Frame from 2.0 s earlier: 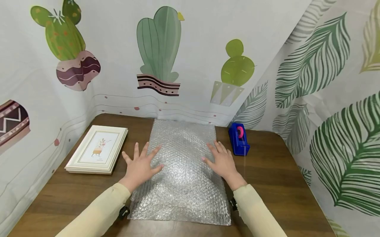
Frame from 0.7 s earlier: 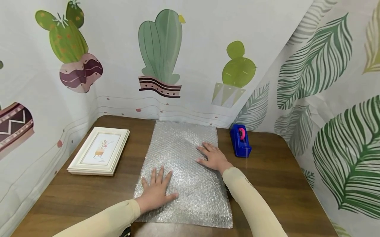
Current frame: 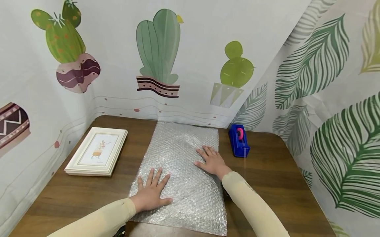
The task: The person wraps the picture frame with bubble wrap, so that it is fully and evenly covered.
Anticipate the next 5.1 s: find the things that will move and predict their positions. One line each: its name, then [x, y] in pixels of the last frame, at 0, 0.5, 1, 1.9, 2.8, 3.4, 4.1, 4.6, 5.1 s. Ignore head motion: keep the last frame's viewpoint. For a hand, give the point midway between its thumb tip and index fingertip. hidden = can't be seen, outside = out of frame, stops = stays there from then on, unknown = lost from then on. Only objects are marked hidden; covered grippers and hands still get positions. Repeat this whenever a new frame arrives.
left hand: [171, 188] [164, 191] [162, 185] [154, 188] [155, 186] unknown
right hand: [198, 157] [199, 165] [202, 166] [203, 174] [205, 173] [204, 173] [205, 168] [189, 143] [147, 152]

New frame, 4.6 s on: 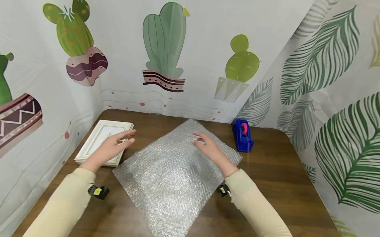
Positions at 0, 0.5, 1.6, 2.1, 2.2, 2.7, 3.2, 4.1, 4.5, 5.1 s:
white picture frame with deer print: [106, 142] [106, 142] [107, 142] [107, 140] [109, 138] [120, 130] [142, 128] [171, 143] [176, 149] [183, 156]
left hand: [135, 135] [92, 137] [81, 150] [81, 147] unknown
right hand: [194, 137] [153, 145] [118, 157] [118, 156] [120, 154] [134, 144] [157, 143] [189, 159] [194, 165] [201, 174]

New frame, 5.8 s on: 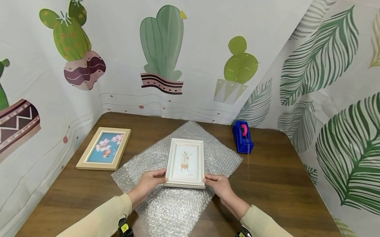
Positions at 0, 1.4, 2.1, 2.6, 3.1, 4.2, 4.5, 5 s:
left hand: [167, 176] [175, 172] [173, 176] stops
right hand: [204, 178] [214, 149] [210, 136] [208, 134] [204, 133] [186, 219] [188, 222] [192, 216]

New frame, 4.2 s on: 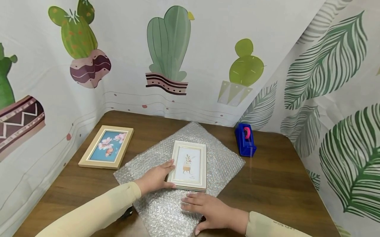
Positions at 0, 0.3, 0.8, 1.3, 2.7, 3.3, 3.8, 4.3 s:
right hand: [188, 220] [189, 223] [194, 218] [186, 218] [187, 162] [187, 165] [188, 164] [186, 157]

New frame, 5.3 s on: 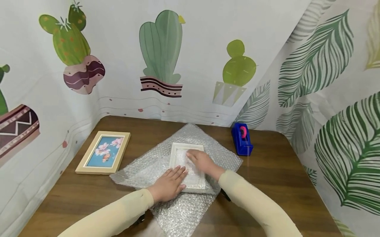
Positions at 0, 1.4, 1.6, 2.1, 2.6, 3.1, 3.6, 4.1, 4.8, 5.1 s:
right hand: [188, 152] [210, 135] [210, 133] [209, 130] [200, 126] [190, 130] [192, 137] [191, 149] [187, 158] [186, 161]

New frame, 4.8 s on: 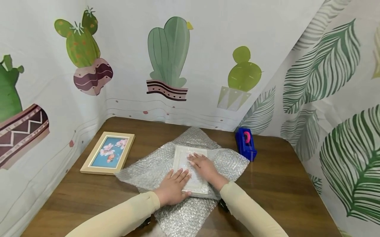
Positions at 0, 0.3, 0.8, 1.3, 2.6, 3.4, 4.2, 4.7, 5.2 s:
left hand: [191, 185] [191, 185] [190, 179] [191, 178] stops

